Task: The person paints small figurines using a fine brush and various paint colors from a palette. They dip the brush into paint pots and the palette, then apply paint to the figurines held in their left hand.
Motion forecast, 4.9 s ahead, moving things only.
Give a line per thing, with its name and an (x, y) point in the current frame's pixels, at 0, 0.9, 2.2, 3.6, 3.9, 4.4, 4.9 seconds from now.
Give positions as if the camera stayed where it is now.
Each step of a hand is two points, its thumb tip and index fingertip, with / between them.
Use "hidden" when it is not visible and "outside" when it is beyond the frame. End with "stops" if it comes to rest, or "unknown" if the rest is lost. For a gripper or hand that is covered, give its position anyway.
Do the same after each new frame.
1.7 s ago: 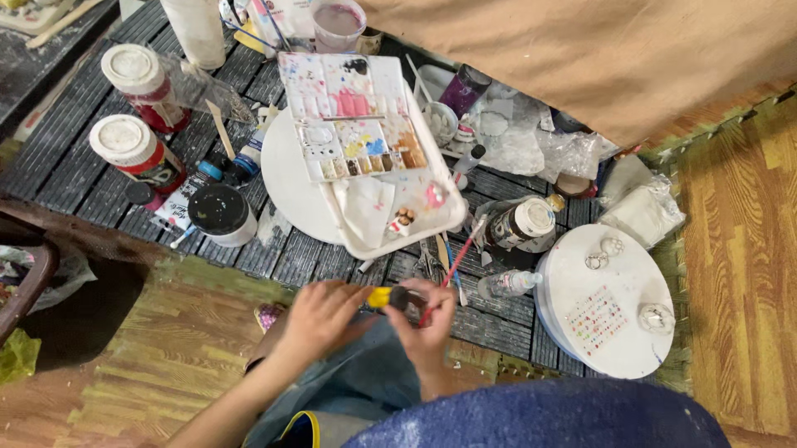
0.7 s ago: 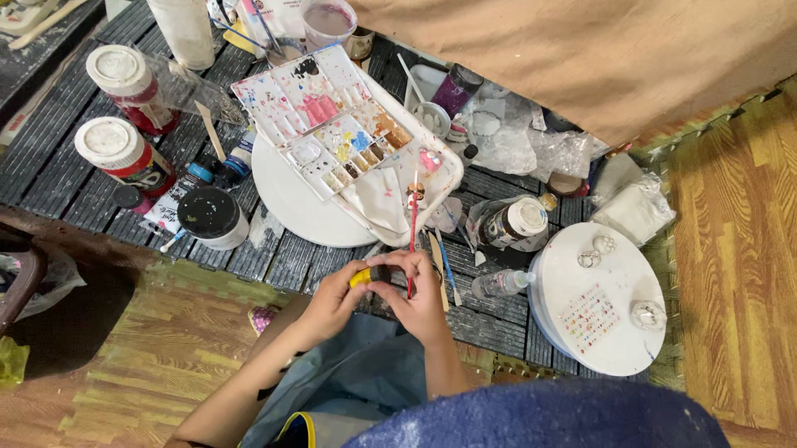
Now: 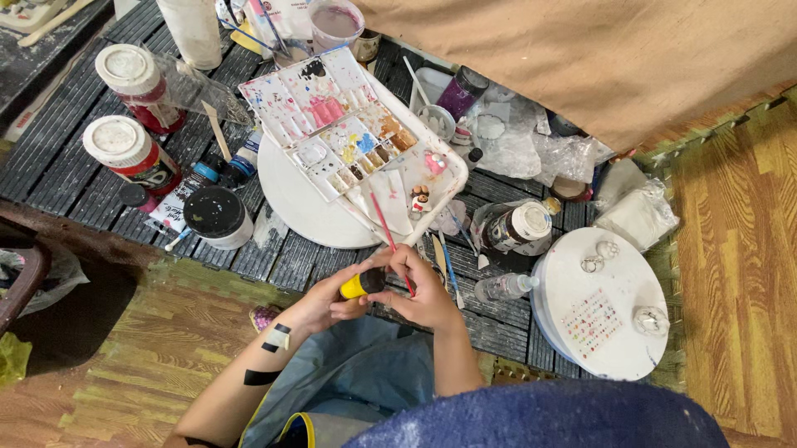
small yellow paint pot: (355, 286) (351, 267) (303, 254) (318, 254) (318, 254) (314, 252) (319, 257)
small black paint pot cap with yellow inside: (372, 280) (367, 261) (350, 240) stops
red fine paintbrush: (391, 241) (393, 226) (381, 252) (376, 284) (382, 278) (426, 254) (406, 161)
left hand: (354, 265)/(361, 299) (352, 277)/(365, 275) (311, 265)/(306, 240) (319, 264)/(314, 238) (318, 264)/(315, 238) (323, 266)/(316, 243) (326, 271)/(320, 248)
right hand: (370, 299)/(401, 277) (359, 276)/(378, 260) (354, 256)/(374, 241) (388, 287)/(378, 286) (401, 279)/(388, 280) (444, 254)/(431, 251) (414, 156)/(407, 157)

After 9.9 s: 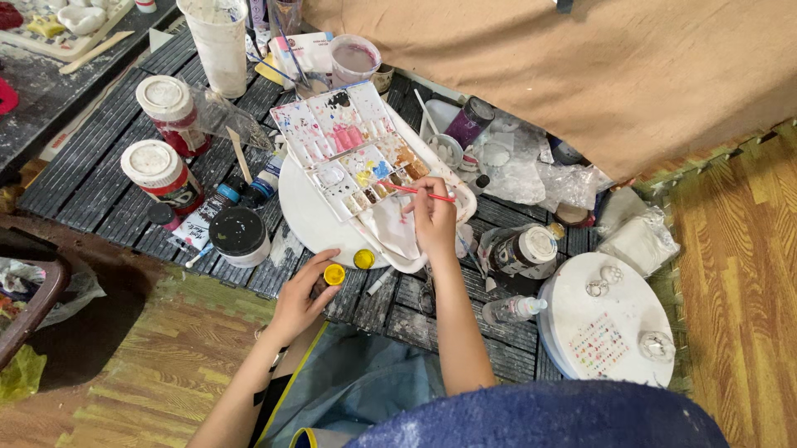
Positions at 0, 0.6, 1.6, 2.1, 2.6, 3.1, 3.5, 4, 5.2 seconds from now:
red fine paintbrush: (417, 192) (410, 207) (428, 262) (412, 273) (415, 270) (434, 251) (431, 201) (421, 188) (410, 197)
right hand: (419, 190)/(416, 187) (405, 208)/(404, 202) (439, 262)/(437, 257) (415, 273)/(415, 268) (417, 269)/(416, 266) (455, 248)/(444, 245) (434, 203)/(433, 197) (418, 189)/(416, 186) (410, 198)/(405, 194)

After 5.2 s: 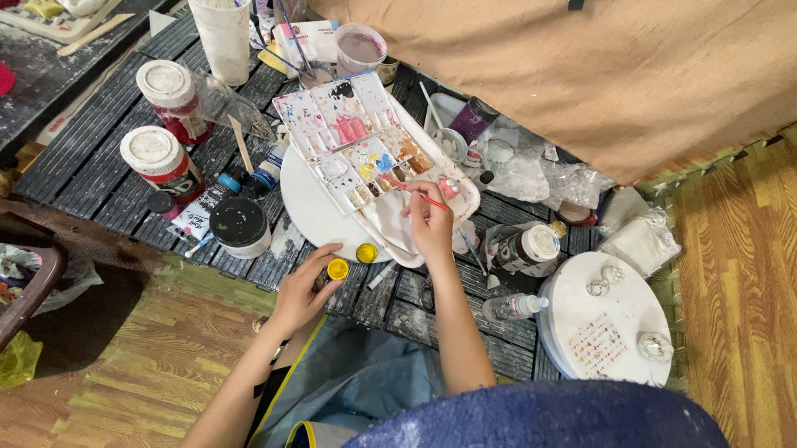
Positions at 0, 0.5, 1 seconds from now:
red fine paintbrush: (415, 193) (424, 206) (438, 250)
right hand: (414, 194)/(410, 190) (416, 203)/(409, 196) (452, 245)/(443, 248)

